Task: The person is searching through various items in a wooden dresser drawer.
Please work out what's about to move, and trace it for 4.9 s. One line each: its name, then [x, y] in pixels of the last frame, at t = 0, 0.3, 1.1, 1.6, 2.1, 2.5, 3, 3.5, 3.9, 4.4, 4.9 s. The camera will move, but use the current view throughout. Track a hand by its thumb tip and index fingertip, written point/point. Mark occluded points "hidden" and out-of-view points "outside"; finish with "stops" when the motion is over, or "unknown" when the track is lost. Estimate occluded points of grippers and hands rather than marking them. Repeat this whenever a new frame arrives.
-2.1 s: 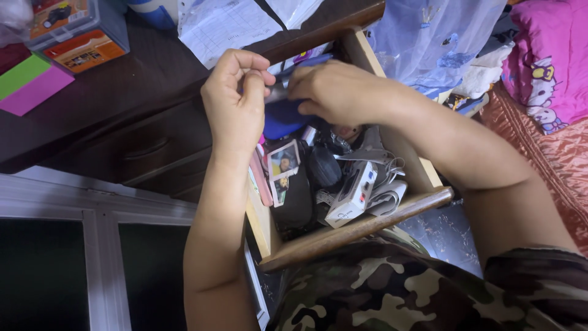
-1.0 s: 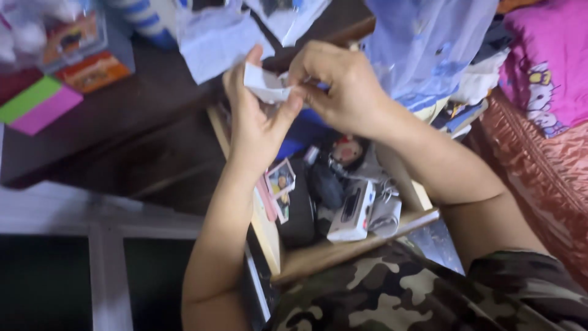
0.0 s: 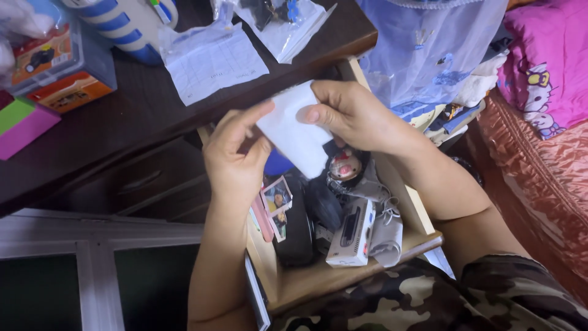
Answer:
long white paper receipt: [296, 129] [274, 129] [291, 128] [275, 123] [300, 125] [287, 91] [281, 101] [305, 123] [302, 126] [289, 148] [324, 90]
left hand: [276, 132]/[270, 103] [264, 119]/[256, 117] [266, 124]/[264, 117] [283, 141]/[276, 129] [302, 146]/[292, 124] [282, 132]/[247, 102] [267, 122]/[248, 102] [285, 168]/[293, 170] [286, 143]/[240, 94] [261, 118]/[250, 124] [277, 127]/[273, 112]
right hand: [306, 114]/[301, 112] [299, 127]/[298, 104] [301, 106]/[310, 88] [291, 156]/[280, 110] [310, 129]/[294, 121] [313, 90]/[307, 96] [306, 108]/[306, 100] [314, 121]/[319, 123] [320, 122]/[328, 138] [329, 148]/[333, 156] [356, 67]/[362, 67]

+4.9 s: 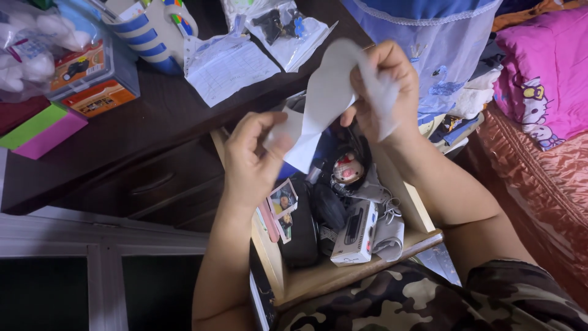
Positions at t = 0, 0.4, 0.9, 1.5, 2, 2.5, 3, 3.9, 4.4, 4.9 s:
long white paper receipt: [329, 97] [331, 78] [331, 93] [326, 94] [333, 83] [305, 110] [463, 86] [404, 221] hidden hidden
blue glasses case: [290, 167] [290, 167] [290, 167] [290, 167] [290, 167] [290, 167] hidden hidden hidden [326, 137]
left hand: [284, 130]/[281, 117] [304, 147]/[295, 148] [306, 158]/[303, 151] [308, 173]/[310, 145] [280, 144]/[276, 122] [241, 120]/[223, 113] [439, 81]/[456, 80] [428, 158]/[452, 147] [361, 132]/[376, 125] [302, 142]/[302, 124]
right hand: [358, 76]/[363, 75] [367, 52]/[364, 60] [372, 43]/[373, 50] [361, 51]/[367, 56] [380, 48]/[397, 22] [370, 66]/[361, 62] [528, 89]/[434, 60] [429, 210]/[414, 209] [493, 142]/[486, 141] [379, 124]/[372, 114]

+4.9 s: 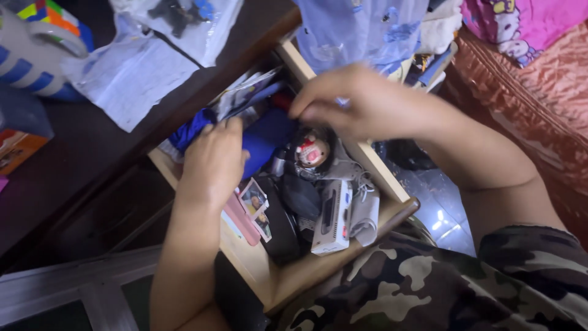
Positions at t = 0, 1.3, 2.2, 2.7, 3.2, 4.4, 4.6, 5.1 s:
blue glasses case: [265, 140] [225, 119] [216, 154] [230, 183] [249, 188] [231, 163] [123, 179] [83, 152]
left hand: [247, 148]/[242, 129] [192, 158]/[125, 122] [253, 178]/[183, 136] [275, 195]/[193, 191] [236, 221]/[216, 209] [255, 191]/[196, 180] [157, 193]/[90, 222] [116, 163]/[69, 173]
right hand: [308, 115]/[298, 107] [246, 105]/[232, 110] [254, 182]/[227, 112] [266, 190]/[251, 149] [276, 175]/[273, 174] [259, 143]/[227, 111] [260, 95]/[253, 71] [266, 133]/[266, 123]

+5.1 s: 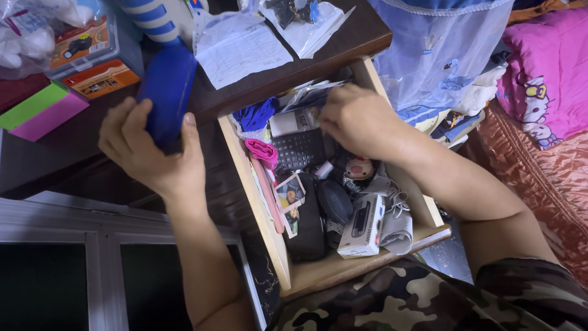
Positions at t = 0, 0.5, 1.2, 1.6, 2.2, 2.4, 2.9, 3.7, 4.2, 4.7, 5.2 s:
pink and white heel cushion packet: [306, 95] [300, 98] [311, 105] [302, 106] [291, 104] [288, 102] [325, 139] [299, 110] stops
left hand: [188, 114]/[149, 108] [244, 133]/[227, 114] [293, 123]/[265, 79] [281, 122]/[258, 87] [267, 117]/[243, 88] [262, 117]/[240, 88] [309, 147]/[303, 110] [294, 136]/[256, 82] [293, 136]/[250, 84] [294, 136]/[247, 84] [290, 138]/[248, 84]
right hand: [323, 129]/[325, 121] [326, 126]/[317, 103] [334, 98]/[336, 70] [325, 108]/[320, 69] [323, 112]/[317, 90] [329, 112]/[314, 87] [329, 112]/[322, 91] [331, 110]/[323, 75] stops

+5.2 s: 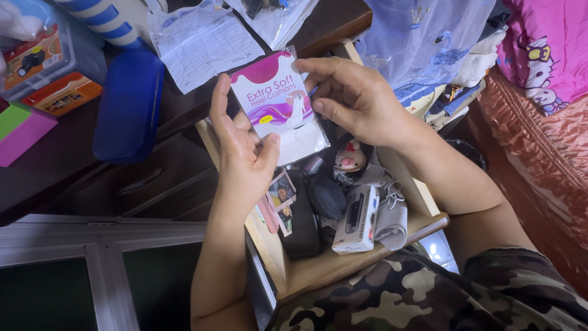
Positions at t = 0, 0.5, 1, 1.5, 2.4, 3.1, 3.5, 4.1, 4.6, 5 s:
pink and white heel cushion packet: [278, 108] [277, 107] [302, 136] [295, 134] outside outside [310, 3] [294, 10] stops
blue calculator cover: hidden hidden hidden hidden [303, 92] [303, 92] [303, 92] [303, 92] [293, 102] [286, 110]
left hand: [275, 136]/[223, 84] [266, 140]/[221, 82] [273, 134]/[260, 119] [259, 133]/[256, 137] [256, 118]/[252, 109] [237, 119]/[227, 103] [246, 120]/[234, 106] [238, 121]/[228, 105] [241, 124]/[230, 108] [251, 123]/[229, 98]
right hand: [315, 105]/[300, 65] [313, 108]/[299, 64] [319, 113]/[328, 119] [321, 109]/[321, 118] outside [336, 31]/[319, 33] [316, 8]/[310, 2] [303, 13]/[298, 13] [322, 115]/[306, 111] [308, 113]/[292, 93]

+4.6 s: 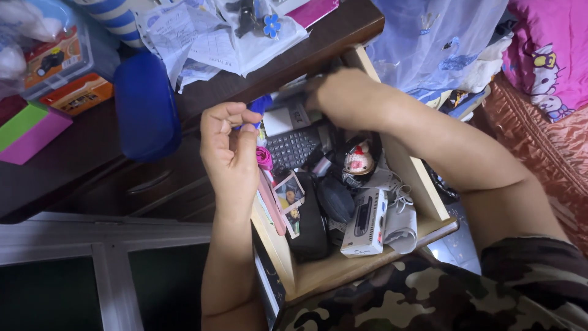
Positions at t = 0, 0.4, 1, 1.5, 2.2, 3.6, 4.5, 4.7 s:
blue calculator cover: [303, 103] [296, 110] [246, 117] [262, 118] [262, 138] [293, 138] [287, 92] [286, 84]
dark gray Casio calculator: [296, 147] [296, 147] [296, 147] [296, 147] [304, 107] [250, 104] [171, 128] [178, 121]
left hand: [250, 124]/[241, 108] [261, 123]/[240, 99] [210, 127]/[198, 123] [215, 126]/[221, 129] [228, 135]/[219, 130] [229, 130]/[290, 114] [177, 144]/[126, 118] [178, 143]/[140, 106]
right hand: [329, 116]/[313, 112] [317, 114]/[302, 94] [315, 142]/[299, 124] [315, 118]/[311, 108] [321, 96]/[314, 79] [314, 94]/[307, 84] [335, 63]/[331, 60] [336, 62]/[330, 59]

